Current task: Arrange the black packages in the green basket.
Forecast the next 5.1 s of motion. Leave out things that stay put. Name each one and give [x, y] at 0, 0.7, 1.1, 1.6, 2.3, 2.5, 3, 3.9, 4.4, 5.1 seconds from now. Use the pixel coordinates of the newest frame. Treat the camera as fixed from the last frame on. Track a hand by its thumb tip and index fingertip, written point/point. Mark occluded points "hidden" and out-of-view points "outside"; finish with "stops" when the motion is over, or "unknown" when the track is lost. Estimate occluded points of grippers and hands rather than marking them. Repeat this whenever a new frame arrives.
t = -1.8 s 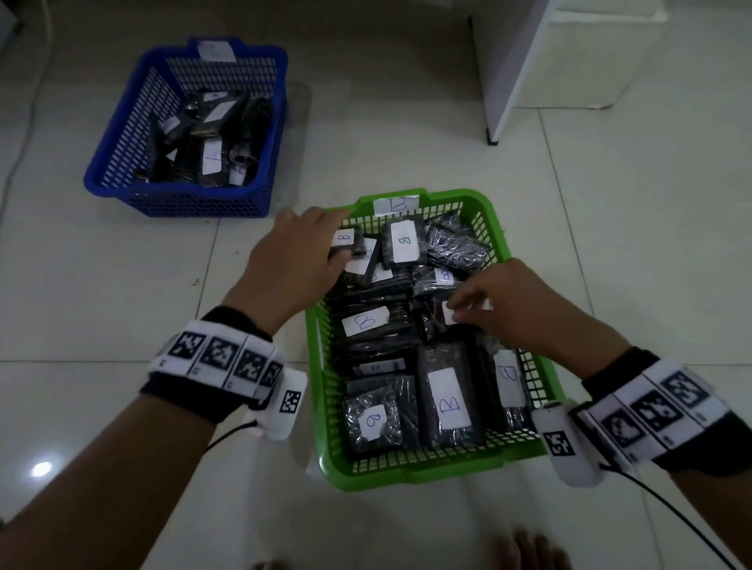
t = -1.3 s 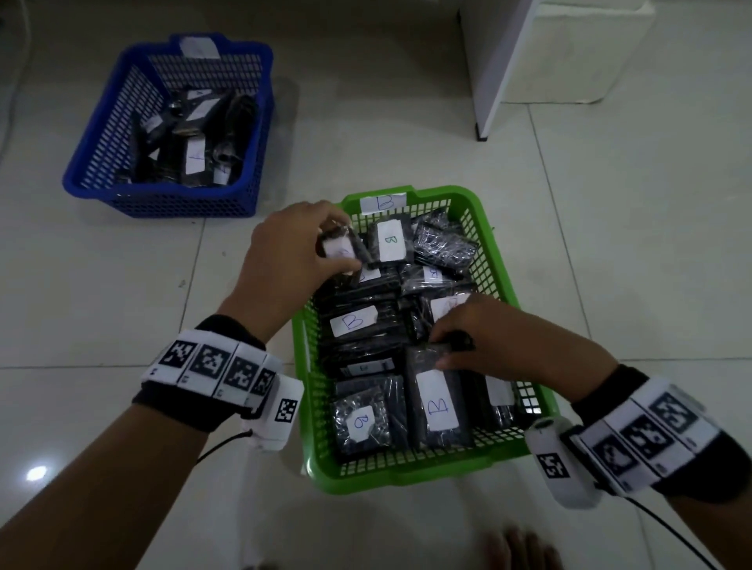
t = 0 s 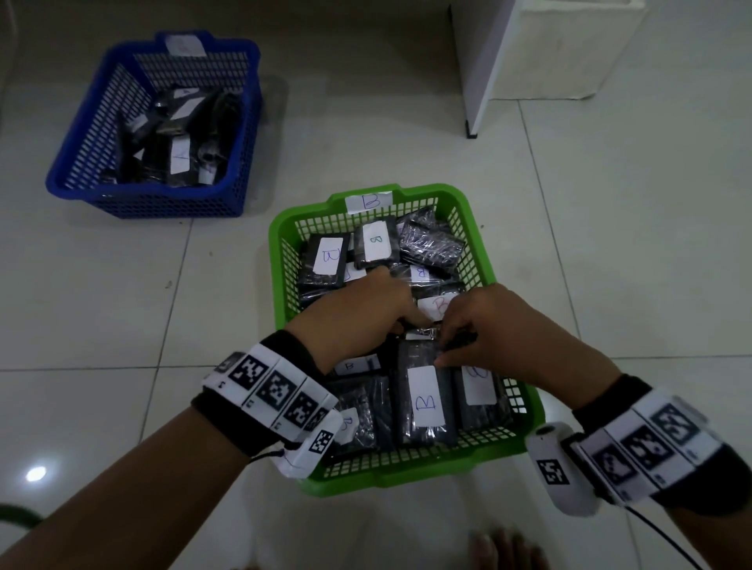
green plastic basket: [397, 338] [397, 338] [397, 338] [397, 338] [397, 338] [397, 338] [397, 338] [397, 338] [401, 329] [401, 318]
black package labelled B: [376, 241] [379, 236] [373, 246] [365, 254] [323, 269] [321, 269] [319, 243] [333, 62] stops
shiny black package labelled B: [430, 246] [421, 243] [413, 248] [419, 256] [360, 245] [355, 245] [381, 249] [423, 254] [393, 71] [393, 71]
black package labelled B: [325, 259] [325, 259] [325, 259] [325, 259] [325, 259] [325, 259] [325, 259] [354, 276] [325, 83] [325, 83]
left hand: [397, 327]/[434, 327] [385, 269]/[394, 226] [389, 268]/[372, 217] [389, 281]/[360, 244] [335, 297]/[317, 263] [333, 308]/[317, 248] [295, 223]/[299, 226] [354, 339]/[349, 301] [300, 341]/[335, 308] [305, 333]/[338, 297]
right hand: [436, 371]/[434, 353] [420, 258]/[425, 244] [424, 268]/[424, 251] [422, 287]/[419, 250] [383, 263]/[367, 256] [366, 271]/[340, 237] [383, 266]/[333, 253] [456, 277]/[444, 269] [453, 333]/[454, 329] [453, 313]/[449, 311]

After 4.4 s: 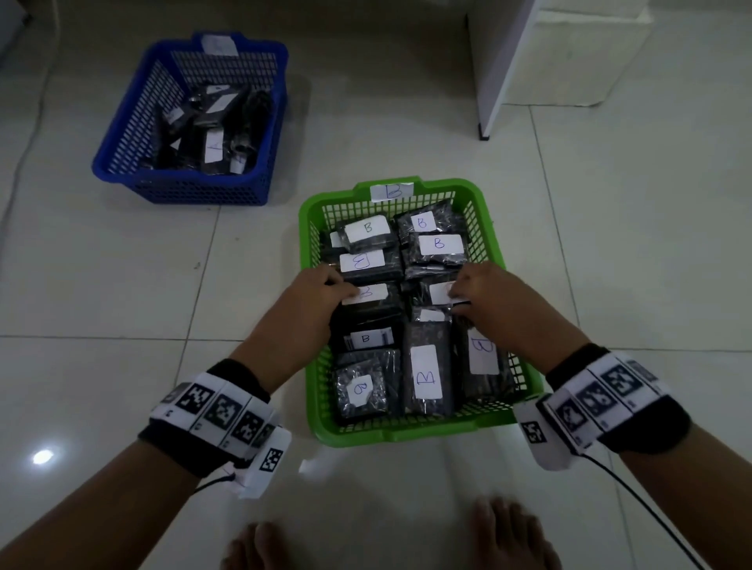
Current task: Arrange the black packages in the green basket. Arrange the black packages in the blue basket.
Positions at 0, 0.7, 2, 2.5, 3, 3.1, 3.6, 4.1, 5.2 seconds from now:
green plastic basket: [414, 310] [414, 300] [395, 140] [388, 101] [389, 109] stops
blue plastic basket: [197, 120] [197, 120] [197, 120] [197, 120] [197, 120] [194, 133] [219, 215] [260, 320] [269, 340]
black package labelled A: hidden hidden hidden hidden [174, 69] [174, 69] [174, 69] [174, 69] [260, 264]
small black package labelled A: hidden hidden hidden hidden hidden hidden [250, 162] [250, 162] [309, 256]
left hand: [320, 319]/[353, 291] [325, 312]/[356, 281] [355, 210]/[366, 198] [294, 142]/[309, 157] [180, 203]/[171, 180] [188, 205]/[181, 190] [205, 302]/[226, 291] [262, 415]/[273, 411] [246, 285]/[234, 257]
right hand: [461, 317]/[462, 314] [462, 297]/[458, 296] [444, 214]/[410, 205] [415, 164]/[406, 155] [251, 199]/[235, 187] [257, 202]/[238, 191] [306, 286]/[292, 295] [347, 412]/[339, 417] [324, 263]/[307, 274]

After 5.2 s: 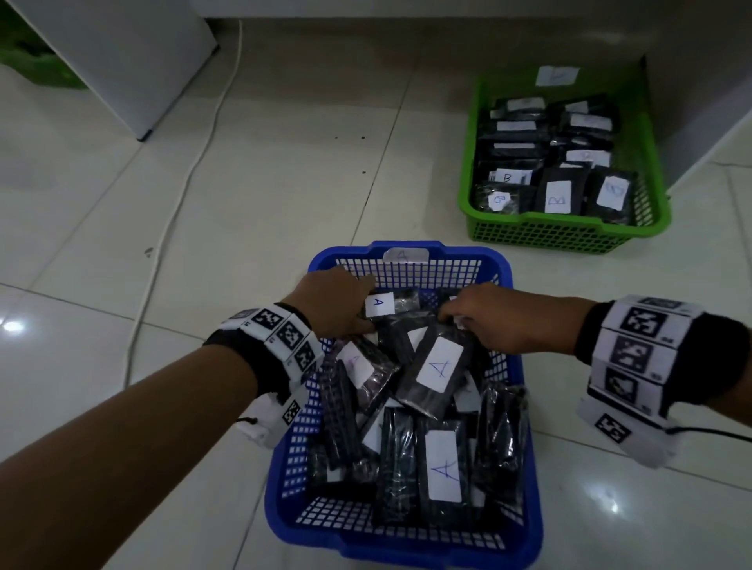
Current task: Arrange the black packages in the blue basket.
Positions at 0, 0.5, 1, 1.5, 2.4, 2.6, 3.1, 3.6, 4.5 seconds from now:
black package labelled A: [390, 304] [395, 312] [368, 320] [371, 315] [377, 307] [388, 315] [392, 312] [388, 310] [380, 304]
black package labelled A: [414, 336] [414, 336] [414, 336] [414, 336] [422, 353] [422, 353] [425, 352] [426, 348] [396, 337]
left hand: [376, 326]/[366, 293] [379, 339]/[384, 304] [359, 329]/[380, 309] [367, 315]/[395, 293] [372, 305]/[367, 277] [382, 334]/[397, 290] [387, 346]/[411, 301] [445, 331]/[439, 330] [372, 312]/[380, 260]
right hand: [467, 322]/[445, 330] [484, 336]/[446, 342] [477, 336]/[442, 351] [442, 325]/[394, 278] [447, 349]/[432, 353] [449, 350]/[430, 349] [445, 352]/[433, 352] [458, 341]/[438, 335] [441, 332]/[429, 324]

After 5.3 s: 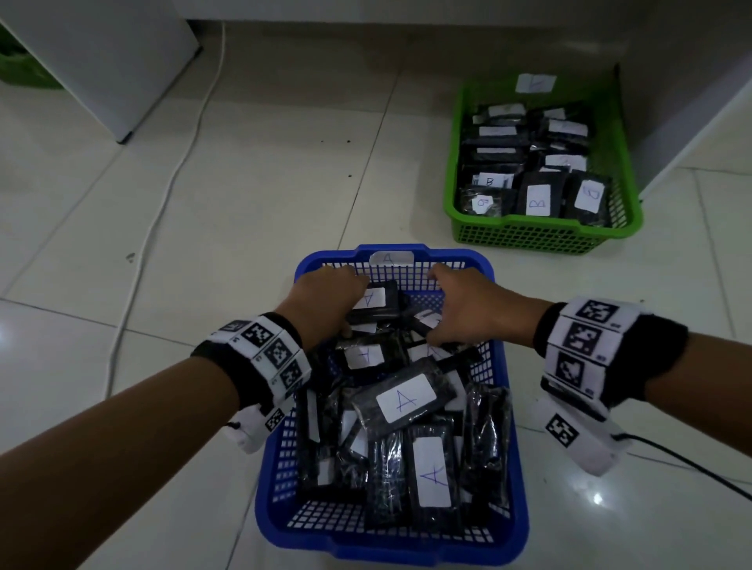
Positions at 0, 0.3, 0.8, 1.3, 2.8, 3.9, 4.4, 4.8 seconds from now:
black package labelled A: [374, 301] [370, 303] [362, 309] [352, 315] stops
small black package labelled A: [428, 320] [428, 318] [446, 282] [464, 290] [461, 333] [429, 317] [431, 319] [436, 319]
black package labelled A: [367, 355] [367, 355] [367, 336] hidden hidden [329, 350] [330, 350] [337, 351]
black package labelled A: hidden hidden [429, 341] hidden [420, 343] [372, 303] stops
left hand: [344, 331]/[358, 283] [386, 313]/[385, 309] [383, 308]/[385, 307] [462, 348]/[429, 332] [419, 357]/[405, 338] [360, 305]/[348, 315] [361, 305]/[352, 311] [362, 305]/[358, 304]
right hand: [425, 342]/[429, 285] [422, 344]/[434, 321] [431, 313]/[420, 259] [443, 326]/[440, 260] [460, 365]/[469, 328] [438, 353]/[407, 328] [424, 361]/[412, 320] [423, 339]/[429, 339]

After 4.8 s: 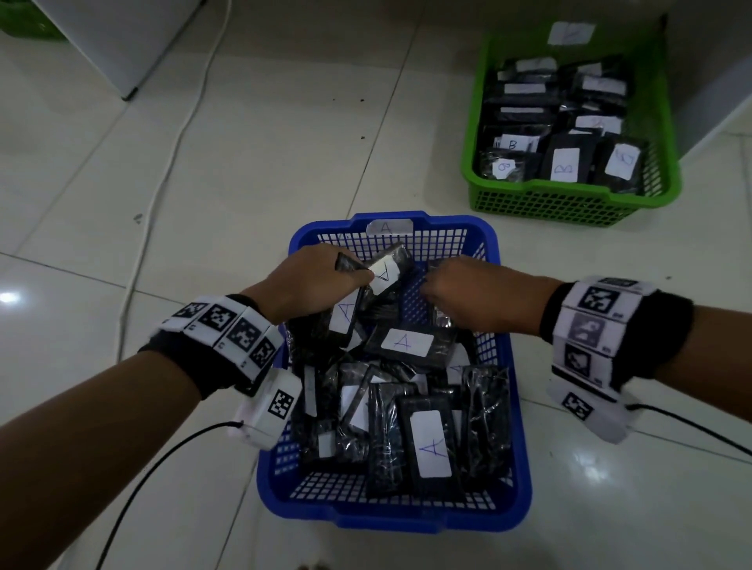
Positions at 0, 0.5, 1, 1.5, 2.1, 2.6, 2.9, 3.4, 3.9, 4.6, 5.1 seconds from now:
flat black package labelled A: [408, 343] [420, 350] [422, 352] [429, 350] [447, 309] [455, 281] [466, 295] [464, 295] [467, 285] [466, 294] [466, 301]
black package labelled A: [344, 311] [365, 350] [365, 350] [365, 350] [365, 350] [385, 340] [394, 335] [405, 329] [425, 291] [425, 286] [425, 282]
black package labelled A: [385, 273] [399, 283] [416, 285] [426, 292] hidden hidden hidden [428, 289] hidden hidden hidden
black package labelled A: hidden hidden hidden hidden [466, 368] [466, 368] [466, 368] [466, 368] [466, 374] [435, 319] [383, 276]
left hand: [372, 271]/[368, 270] [395, 323]/[393, 261] [417, 330]/[401, 267] [430, 328]/[419, 269] [447, 290]/[450, 276] [449, 287]/[442, 292] [444, 278]/[431, 284] [407, 319]/[370, 317] [416, 274]/[392, 288] [418, 328]/[414, 329] [360, 289]/[372, 290]
right hand: [434, 308]/[440, 308] [435, 371]/[425, 342] [433, 364]/[405, 323] [440, 375]/[437, 344] [473, 318]/[447, 296] [477, 289]/[465, 290] [482, 319]/[497, 333] [471, 334]/[475, 338] [482, 368]/[424, 362] [425, 281]/[416, 268] [465, 348]/[445, 288]

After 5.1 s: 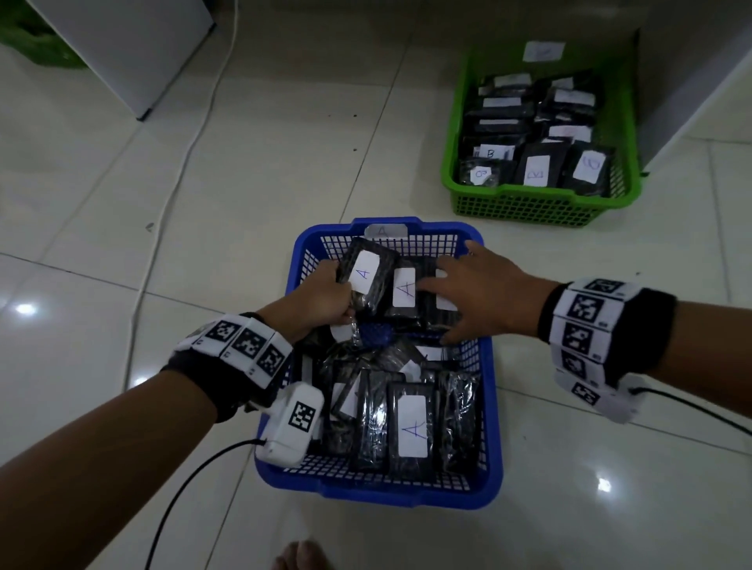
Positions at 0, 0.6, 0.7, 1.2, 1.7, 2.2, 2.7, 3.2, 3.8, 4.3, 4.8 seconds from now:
black package labelled A: [365, 274] [338, 239] [330, 233] [331, 232] [351, 268] stops
narrow black package labelled A: [344, 330] [344, 330] [344, 330] [363, 316] [409, 275] [406, 272] [437, 282] [403, 289] stops
shiny black package labelled A: hidden [302, 324] [302, 324] [302, 324] [302, 324] [306, 327] [310, 330] [314, 333] [317, 291] stops
left hand: [346, 286]/[358, 287] [306, 209]/[324, 227] [298, 205]/[317, 226] [303, 213]/[327, 210] [342, 305]/[345, 255] [400, 262]/[398, 245] [435, 284]/[428, 293] [325, 364]/[316, 319] [306, 329]/[294, 299] [315, 315]/[304, 274] [301, 263]/[305, 263]
right hand: [441, 338]/[425, 285] [395, 299]/[390, 291] [372, 301]/[356, 290] [370, 316]/[374, 304] [425, 268]/[420, 253] [426, 249]/[416, 237] [446, 282]/[440, 273] [441, 332]/[413, 282] [374, 318]/[382, 313] [342, 360]/[350, 346] [337, 386]/[331, 362]

